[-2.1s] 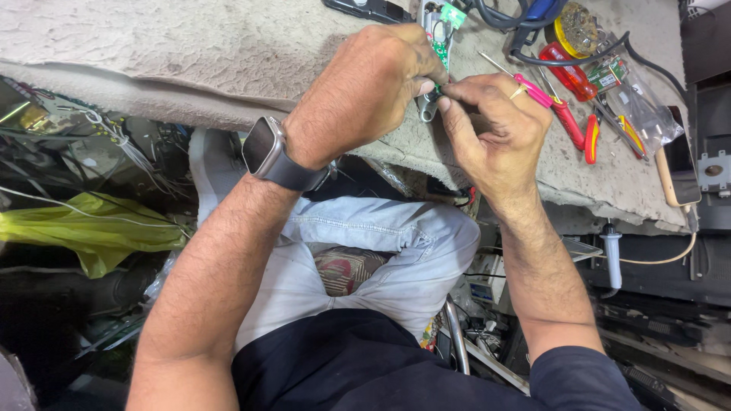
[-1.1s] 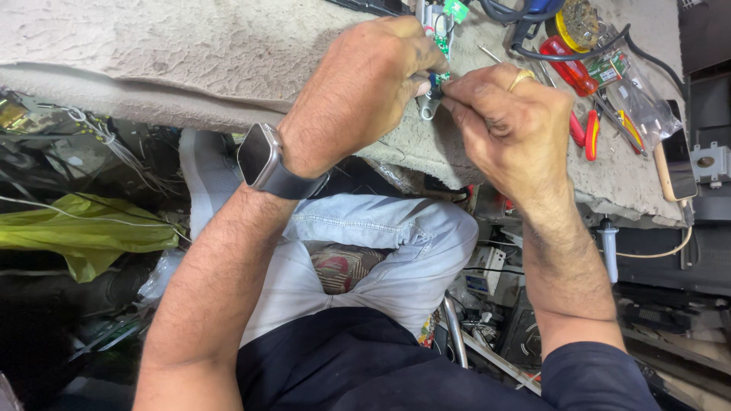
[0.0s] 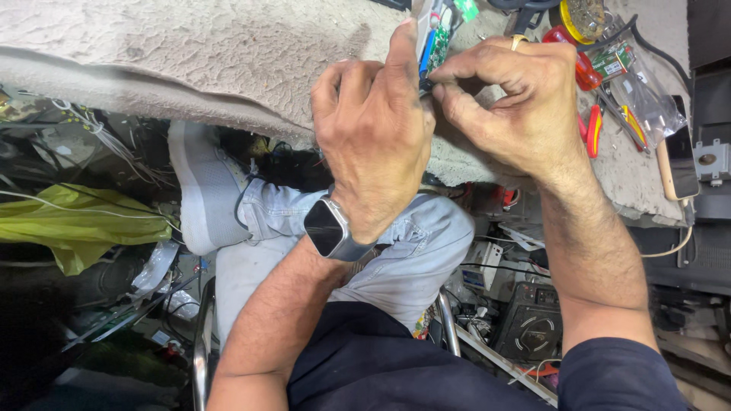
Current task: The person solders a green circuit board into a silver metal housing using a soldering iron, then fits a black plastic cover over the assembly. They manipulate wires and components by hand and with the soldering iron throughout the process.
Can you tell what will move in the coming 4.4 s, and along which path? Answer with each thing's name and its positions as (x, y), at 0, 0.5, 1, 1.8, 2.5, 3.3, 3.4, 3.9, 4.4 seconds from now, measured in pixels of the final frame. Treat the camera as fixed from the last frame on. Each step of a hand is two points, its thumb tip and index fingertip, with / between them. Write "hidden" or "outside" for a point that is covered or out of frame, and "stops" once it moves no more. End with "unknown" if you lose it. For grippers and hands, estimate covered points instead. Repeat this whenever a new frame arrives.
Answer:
silver trimmer housing with green circuit boards: (432, 43) (416, 43) (410, 39) (409, 37) (411, 47) (407, 58) (411, 53) (444, 36) (443, 9)
left hand: (414, 99)/(405, 25) (400, 109)/(372, 7) (385, 98)/(369, 14) (397, 96)/(360, 7) (396, 107)/(371, 20) (410, 100)/(357, 22) (415, 96)/(359, 3) (430, 65)/outside (425, 36)/outside
right hand: (449, 88)/(444, 76) (431, 97)/(403, 75) (438, 83)/(401, 76) (425, 97)/(398, 73) (431, 90)/(407, 75) (439, 85)/(426, 77) (445, 74)/(430, 68) (481, 53)/(475, 36) (468, 24)/(477, 7)

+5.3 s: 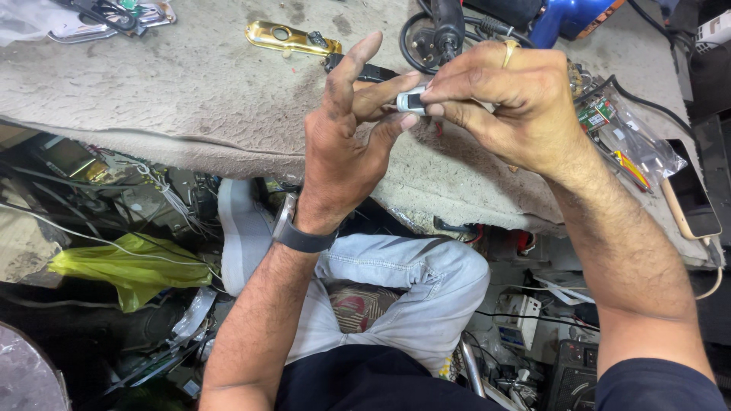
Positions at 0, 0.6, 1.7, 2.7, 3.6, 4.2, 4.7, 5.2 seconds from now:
silver trimmer housing with green circuit boards: (418, 100) (396, 117) (378, 125) (394, 126) (362, 129) (366, 129) (365, 132) (366, 138)
left hand: (415, 116)/(383, 60) (371, 142)/(364, 97) (371, 165)/(333, 118) (402, 186)/(398, 144) (337, 161)/(339, 138) (355, 155)/(353, 135) (351, 157)/(342, 123) (356, 158)/(341, 105)
right hand: (432, 108)/(433, 95) (405, 139)/(405, 98) (398, 150)/(393, 139) (417, 141)/(409, 127) (408, 131)/(403, 100) (381, 127)/(378, 108) (388, 130)/(377, 104) (384, 135)/(380, 118)

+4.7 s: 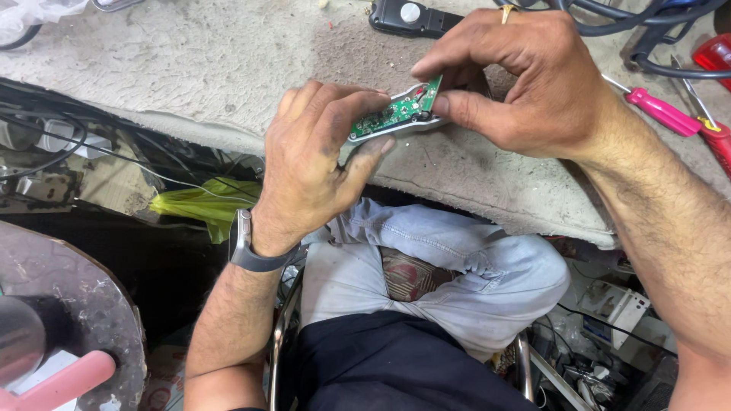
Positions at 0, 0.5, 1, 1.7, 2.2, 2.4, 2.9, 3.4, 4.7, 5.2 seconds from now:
silver trimmer housing with green circuit boards: (409, 111) (407, 120) (395, 122) (465, 105) (466, 125) (447, 119) (439, 121) (433, 117) (424, 112) (417, 118)
left hand: (391, 140)/(376, 100) (397, 142)/(370, 80) (395, 137)/(329, 60) (464, 140)/(352, 55) (459, 159)/(355, 81) (452, 156)/(345, 70) (439, 160)/(350, 81) (433, 150)/(356, 73) (372, 108)/(384, 90) (365, 110)/(378, 97)
right hand: (442, 106)/(428, 72) (433, 116)/(428, 93) (439, 121)/(430, 90) (497, 95)/(494, 72) (498, 104)/(497, 77) (490, 108)/(492, 83) (476, 114)/(484, 88) (471, 117)/(462, 84) (456, 124)/(468, 84) (443, 139)/(444, 93)

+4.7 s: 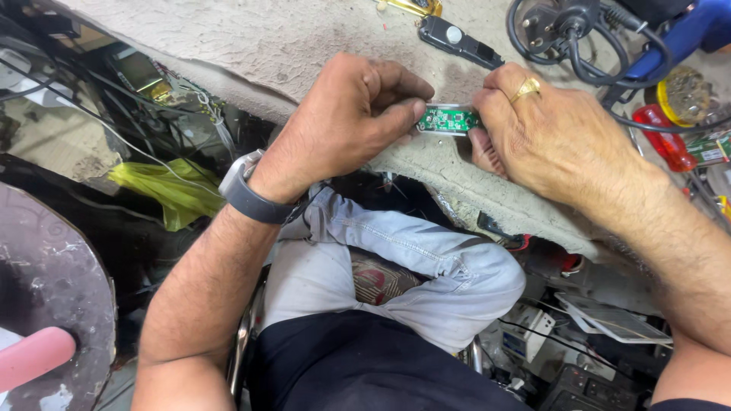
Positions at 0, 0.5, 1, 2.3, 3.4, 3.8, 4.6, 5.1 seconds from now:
silver trimmer housing with green circuit boards: (459, 119) (452, 122) (449, 125) (437, 134) (446, 134) (467, 132) (467, 132) (477, 134)
left hand: (424, 105)/(430, 93) (412, 107)/(420, 99) (407, 113)/(415, 102) (399, 115)/(408, 105) (417, 126)/(425, 112) (443, 124)/(433, 116) (458, 130)/(447, 110) (464, 131)/(445, 112)
right hand: (478, 135)/(495, 103) (470, 144)/(480, 105) (463, 138)/(490, 110) (447, 154)/(471, 116) (459, 149)/(475, 136) (498, 150)/(486, 123) (504, 159)/(483, 144) (513, 143)/(508, 110)

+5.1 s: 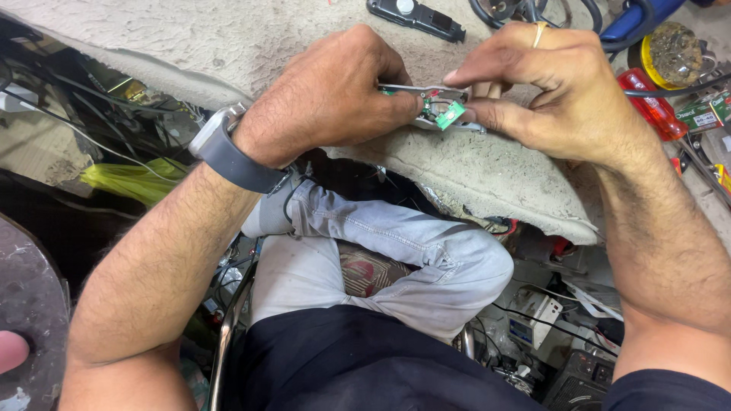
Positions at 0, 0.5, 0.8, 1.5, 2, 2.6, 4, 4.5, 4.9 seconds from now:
left hand: (415, 105)/(399, 88) (409, 112)/(404, 99) (410, 114)/(406, 93) (409, 116)/(412, 79) (404, 113)/(435, 86) (422, 100)/(410, 90) (416, 111)/(413, 98) (418, 117)/(412, 102) (421, 119)/(412, 102)
right hand: (468, 114)/(456, 78) (443, 109)/(441, 88) (445, 105)/(442, 93) (450, 96)/(442, 86) (456, 102)/(482, 61) (441, 92)/(450, 70) (444, 99)/(434, 86) (442, 107)/(437, 88) (439, 100)/(429, 88)

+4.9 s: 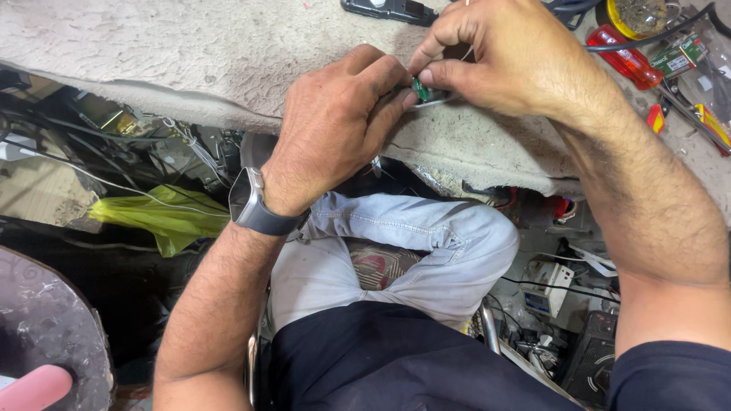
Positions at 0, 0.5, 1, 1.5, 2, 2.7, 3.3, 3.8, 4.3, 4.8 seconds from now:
silver trimmer housing with green circuit boards: (423, 90) (408, 94) (409, 97) (410, 97) (407, 92) (406, 264) (372, 300) (373, 300) (369, 300) (368, 306)
left hand: (414, 98)/(403, 84) (414, 114)/(398, 86) (412, 116)/(399, 85) (413, 116)/(399, 85) (412, 117)/(400, 84) (404, 302)/(367, 259) (365, 296)/(371, 279) (368, 295)/(367, 288) (364, 291)/(363, 288) (362, 299)/(362, 295)
right hand: (427, 79)/(416, 69) (422, 79)/(418, 65) (423, 83)/(417, 67) (425, 84)/(421, 67) (448, 84)/(446, 56) (425, 273)/(433, 234) (383, 303)/(375, 271) (380, 299)/(374, 269) (378, 296)/(372, 268) (379, 303)/(371, 275)

